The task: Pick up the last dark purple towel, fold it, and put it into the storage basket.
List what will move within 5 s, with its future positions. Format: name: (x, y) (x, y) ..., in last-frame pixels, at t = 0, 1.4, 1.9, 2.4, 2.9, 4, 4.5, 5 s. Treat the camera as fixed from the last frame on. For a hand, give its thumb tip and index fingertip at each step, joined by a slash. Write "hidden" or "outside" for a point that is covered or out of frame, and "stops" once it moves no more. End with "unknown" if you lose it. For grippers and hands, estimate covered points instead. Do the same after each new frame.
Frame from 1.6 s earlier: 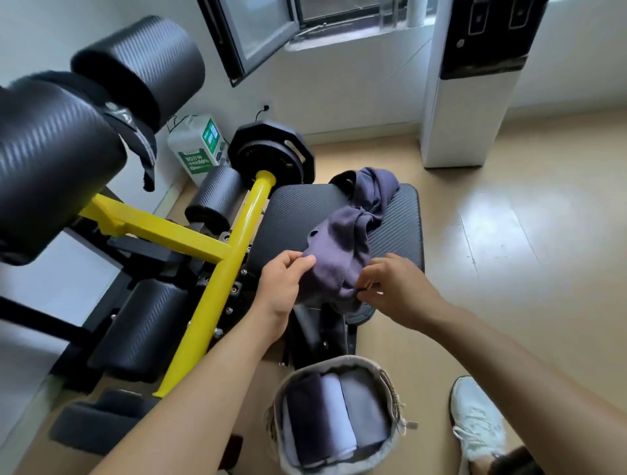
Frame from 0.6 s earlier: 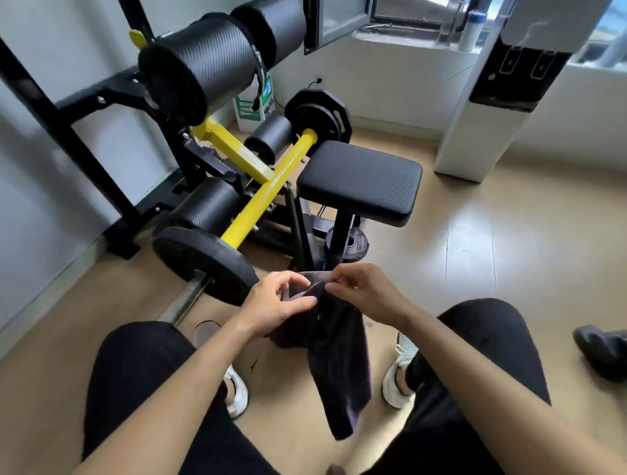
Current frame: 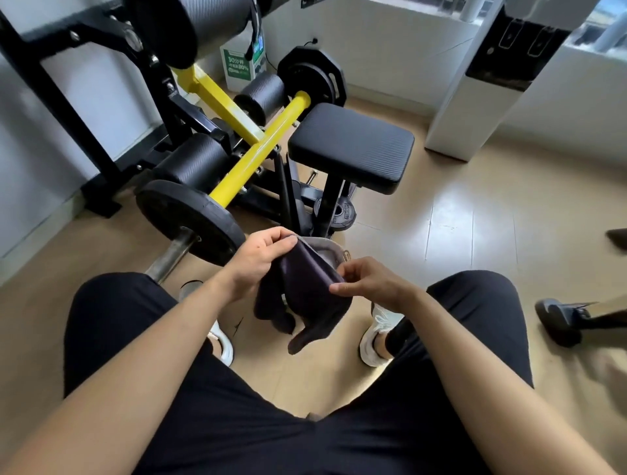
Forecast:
dark purple towel: (309, 291) (288, 304) (307, 287) (328, 258) (305, 278) (305, 294) (314, 293) (283, 273)
left hand: (295, 241)/(303, 247) (296, 256)/(297, 266) (279, 264)/(289, 262) (267, 254)/(274, 251) (275, 238)/(278, 237) (305, 262)/(308, 254) (307, 262)/(307, 264) (235, 225)/(246, 228)
right hand: (326, 289)/(336, 293) (298, 267)/(293, 264) (321, 259)/(323, 264) (379, 225)/(375, 230) (358, 243)/(350, 236) (314, 261)/(315, 256) (302, 270)/(314, 269) (330, 296)/(329, 292)

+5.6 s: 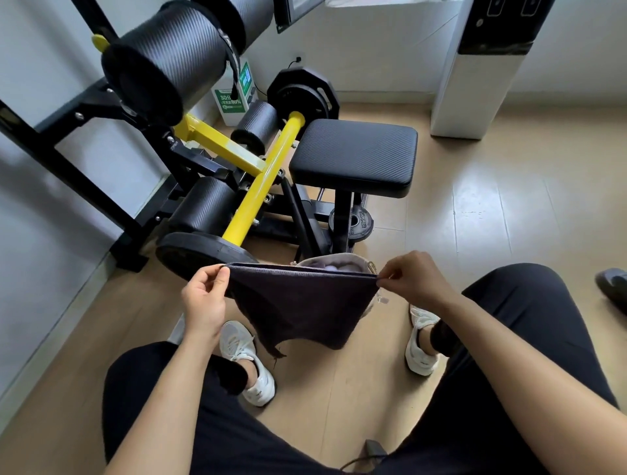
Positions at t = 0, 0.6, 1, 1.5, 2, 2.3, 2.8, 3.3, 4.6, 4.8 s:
dark purple towel: (302, 304) (318, 287) (328, 292) (323, 284) (332, 301) (335, 305) (322, 301) (314, 302) (308, 299) (297, 297)
left hand: (225, 269)/(228, 267) (240, 281)/(246, 280) (255, 283)/(254, 269) (248, 276)/(249, 273) (291, 279)/(288, 280) (318, 286)/(318, 280) (312, 284)/(310, 279) (281, 281)/(281, 278) (267, 258)/(271, 258) (234, 263)/(239, 261)
right hand: (381, 283)/(379, 282) (393, 261)/(391, 262) (395, 248)/(394, 246) (390, 251)/(395, 252) (357, 260)/(360, 262) (334, 279)/(332, 280) (341, 279)/(334, 267) (347, 273)/(349, 265) (339, 318)/(347, 314) (350, 320)/(357, 310)

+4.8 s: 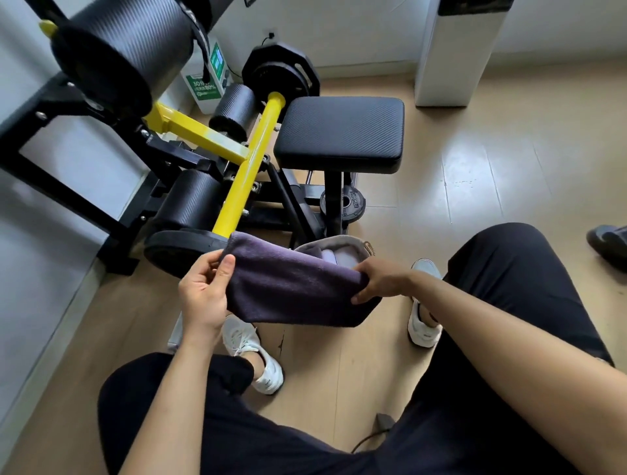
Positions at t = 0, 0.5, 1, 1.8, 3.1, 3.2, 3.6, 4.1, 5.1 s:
dark purple towel: (296, 286) (290, 275) (313, 273) (322, 269) (330, 261) (330, 261) (330, 277) (332, 269) (343, 288)
left hand: (227, 258)/(232, 255) (205, 265)/(207, 273) (254, 265)/(256, 270) (306, 263)/(317, 261) (295, 255)/(279, 246) (300, 257)/(284, 242) (321, 282)/(312, 245) (303, 267)/(300, 245) (351, 299)/(332, 260)
right hand: (352, 303)/(358, 292) (362, 246)/(356, 245) (364, 236)/(362, 240) (314, 270)/(316, 253) (364, 240)/(348, 227) (360, 246)/(347, 223) (345, 283)/(327, 240) (338, 269)/(331, 232) (353, 295)/(335, 264)

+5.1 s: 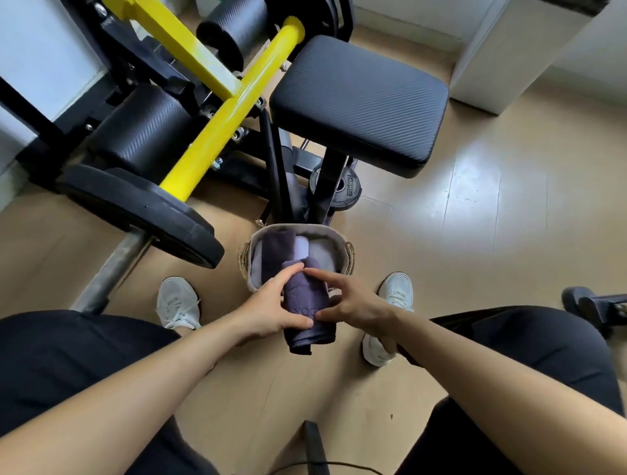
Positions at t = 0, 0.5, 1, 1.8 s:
dark purple towel: (308, 306) (318, 254) (314, 257) (312, 258)
left hand: (314, 327)/(305, 265) (287, 291)/(281, 264) (287, 302)/(278, 278) (278, 297)/(256, 255)
right hand: (318, 318)/(306, 271) (331, 265)/(323, 233) (321, 268)/(318, 241) (307, 278)/(311, 239)

